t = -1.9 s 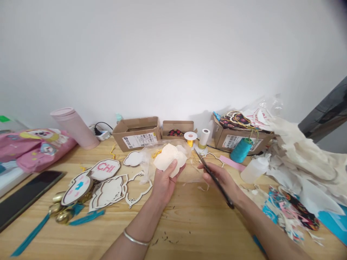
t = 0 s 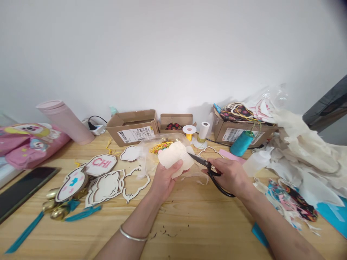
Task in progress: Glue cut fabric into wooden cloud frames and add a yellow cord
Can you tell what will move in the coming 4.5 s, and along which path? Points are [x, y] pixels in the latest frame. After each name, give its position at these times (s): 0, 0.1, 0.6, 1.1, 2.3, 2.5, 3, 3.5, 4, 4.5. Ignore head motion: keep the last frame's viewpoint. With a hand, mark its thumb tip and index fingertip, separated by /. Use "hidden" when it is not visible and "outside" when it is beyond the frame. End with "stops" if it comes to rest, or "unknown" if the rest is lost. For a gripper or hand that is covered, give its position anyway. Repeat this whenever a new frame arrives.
cream cloud-shaped fabric piece: [176, 157] [176, 158] [176, 158] [176, 158] [176, 159] [175, 158] [176, 159] [177, 159] [180, 161] [185, 166]
black scissors: [209, 167] [210, 166] [211, 167] [212, 167] [212, 170] [213, 169] [213, 170] [213, 171] [218, 159] [219, 161]
left hand: [183, 160]/[179, 148] [184, 160]/[181, 150] [184, 161]/[183, 153] [184, 161]/[182, 152] [183, 161]/[182, 152] [183, 161]/[180, 150] [184, 163]/[182, 152] [184, 163]/[183, 153] [186, 167]/[187, 157] [191, 167]/[191, 159]
right hand: [206, 168]/[208, 167] [208, 167]/[209, 166] [206, 173]/[208, 166] [205, 171]/[211, 171] [204, 176]/[215, 176] [205, 178]/[212, 174] [205, 176]/[217, 177] [205, 175]/[217, 178] [210, 156]/[209, 163] [207, 163]/[210, 156]

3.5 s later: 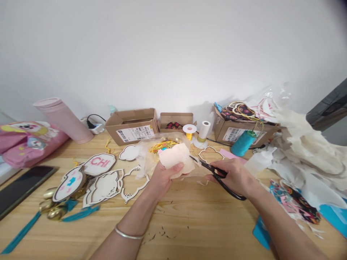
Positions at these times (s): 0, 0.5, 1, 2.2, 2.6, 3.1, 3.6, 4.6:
cream cloud-shaped fabric piece: [177, 159] [180, 161] [185, 166] [176, 162] [174, 160] [171, 158] [193, 159] [175, 156]
black scissors: [214, 171] [219, 159] [220, 161] [218, 160] [209, 167] [210, 168] [223, 163] [209, 170]
left hand: [184, 163]/[183, 153] [186, 167]/[187, 157] [191, 167]/[191, 160] [182, 159]/[180, 151] [179, 157]/[176, 149] [181, 158]/[178, 153] [194, 172]/[189, 150] [181, 159]/[181, 151]
right hand: [206, 175]/[218, 179] [211, 156]/[209, 163] [207, 164]/[210, 156] [210, 165]/[208, 157] [200, 171]/[203, 162] [201, 167]/[203, 168] [206, 164]/[210, 155] [201, 177]/[206, 172]

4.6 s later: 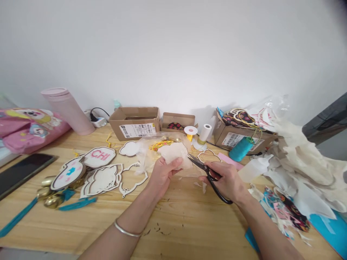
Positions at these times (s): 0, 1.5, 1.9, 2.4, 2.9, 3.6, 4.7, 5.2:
cream cloud-shaped fabric piece: [176, 155] [178, 161] [190, 166] [183, 163] [172, 158] [175, 160] [175, 160] [179, 167]
black scissors: [207, 171] [217, 162] [215, 165] [214, 163] [209, 171] [207, 172] [214, 167] [212, 166]
left hand: [182, 158]/[182, 151] [188, 165]/[185, 159] [184, 158]/[179, 144] [191, 165]/[189, 157] [180, 158]/[179, 150] [183, 161]/[181, 150] [183, 161]/[182, 152] [182, 165]/[184, 161]
right hand: [200, 177]/[204, 173] [218, 157]/[205, 163] [202, 169]/[203, 164] [205, 166]/[205, 158] [201, 174]/[201, 165] [202, 174]/[212, 179] [205, 172]/[202, 165] [210, 167]/[208, 157]

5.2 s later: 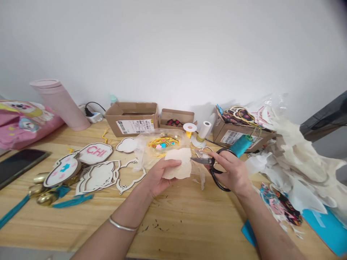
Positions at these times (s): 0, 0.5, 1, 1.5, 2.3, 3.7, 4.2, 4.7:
cream cloud-shaped fabric piece: [178, 163] [184, 179] [180, 154] [177, 154] [178, 156] [191, 169] [179, 165] [178, 167]
black scissors: [211, 162] [211, 164] [211, 165] [208, 183] [208, 183] [212, 162] [215, 164] [207, 170]
left hand: [181, 162]/[183, 158] [189, 175]/[191, 166] [181, 152]/[180, 146] [178, 153]/[178, 145] [180, 154]/[179, 147] [194, 166]/[193, 161] [186, 162]/[183, 156] [183, 166]/[181, 160]

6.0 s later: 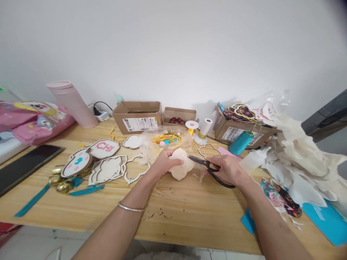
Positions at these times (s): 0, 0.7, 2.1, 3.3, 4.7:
cream cloud-shaped fabric piece: [181, 164] [181, 164] [188, 165] [191, 169] [189, 166]
black scissors: [209, 165] [213, 158] [204, 163] [209, 169] [207, 163]
left hand: [186, 163]/[185, 158] [187, 162]/[185, 158] [194, 160]/[192, 160] [195, 168]/[197, 163] [193, 162]/[193, 157]
right hand: [204, 170]/[210, 170] [206, 162]/[210, 163] [199, 164]/[202, 162] [203, 175]/[206, 173] [201, 166]/[200, 157]

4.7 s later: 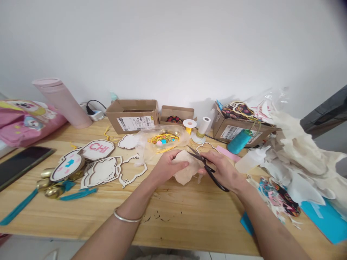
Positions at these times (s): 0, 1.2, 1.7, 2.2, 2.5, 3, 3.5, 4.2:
cream cloud-shaped fabric piece: [186, 167] [187, 171] [187, 170] [187, 170] [189, 165] [179, 146] [181, 148] [182, 148]
black scissors: [205, 163] [203, 163] [203, 164] [213, 157] [209, 159] [218, 152] [208, 155] [208, 156]
left hand: [190, 163]/[191, 157] [192, 166]/[193, 161] [193, 166]/[193, 162] [193, 166]/[192, 164] [194, 166]/[189, 146] [182, 149]/[182, 142] [184, 153]/[183, 145] [183, 153]/[183, 146]
right hand: [198, 167]/[198, 158] [199, 166]/[202, 161] [200, 166]/[202, 163] [200, 159]/[201, 156] [198, 161]/[200, 153] [208, 153]/[208, 147] [200, 159]/[204, 148] [200, 160]/[204, 150]

